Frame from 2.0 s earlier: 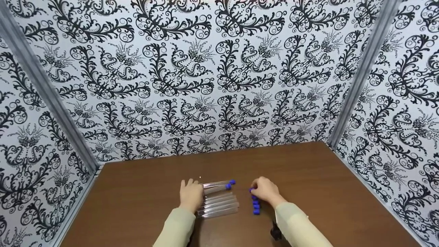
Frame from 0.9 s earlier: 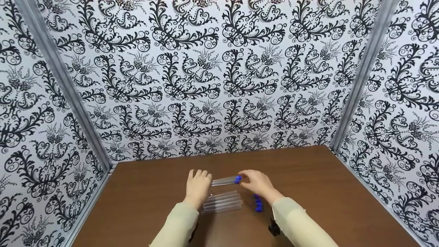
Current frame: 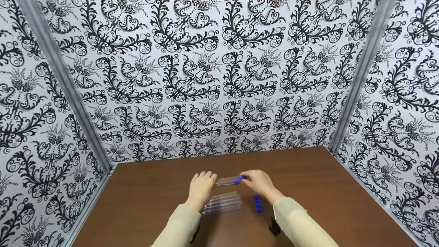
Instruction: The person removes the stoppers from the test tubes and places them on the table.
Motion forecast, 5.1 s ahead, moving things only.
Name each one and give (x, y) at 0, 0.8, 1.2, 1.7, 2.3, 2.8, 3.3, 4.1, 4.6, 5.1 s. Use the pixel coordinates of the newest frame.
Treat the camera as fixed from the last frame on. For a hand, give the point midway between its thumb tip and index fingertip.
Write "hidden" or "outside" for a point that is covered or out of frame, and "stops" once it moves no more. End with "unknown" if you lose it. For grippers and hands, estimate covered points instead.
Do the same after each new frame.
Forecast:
clear test tube: (227, 180) (228, 182) (216, 185) (218, 184) (219, 184) (219, 187) (217, 188) (218, 190) (220, 191) (223, 192)
blue stopper: (242, 177) (243, 181) (259, 177) (258, 175) (257, 181) (257, 186) (256, 188) stops
left hand: (215, 184) (215, 186) (203, 189) (205, 186) (206, 189) (207, 194) (207, 194) (206, 196) (209, 195) (210, 194)
right hand: (241, 181) (243, 183) (257, 178) (258, 176) (258, 183) (257, 188) stops

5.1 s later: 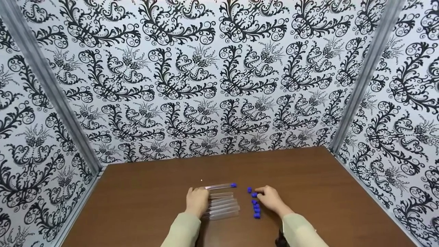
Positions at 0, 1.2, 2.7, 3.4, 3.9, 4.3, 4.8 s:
right hand: (258, 195) (258, 195) (257, 195) (259, 193) (254, 187) (243, 188) (241, 193)

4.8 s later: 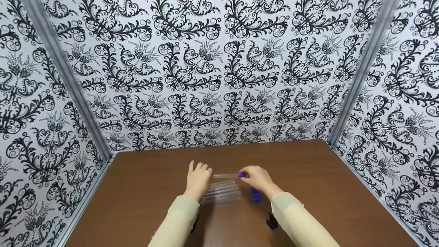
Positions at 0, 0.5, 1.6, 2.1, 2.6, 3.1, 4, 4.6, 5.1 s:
clear test tube: (225, 176) (227, 175) (228, 174) (226, 174) (215, 172) (218, 174) (216, 178) stops
blue stopper: (241, 175) (243, 174) (245, 174) (243, 172) (262, 168) (259, 167) (248, 169) (248, 171) (245, 174)
left hand: (209, 177) (213, 176) (213, 178) (212, 179) (200, 180) (203, 180) stops
right hand: (241, 178) (243, 177) (246, 176) (245, 174) (263, 170) (259, 169) (249, 170) stops

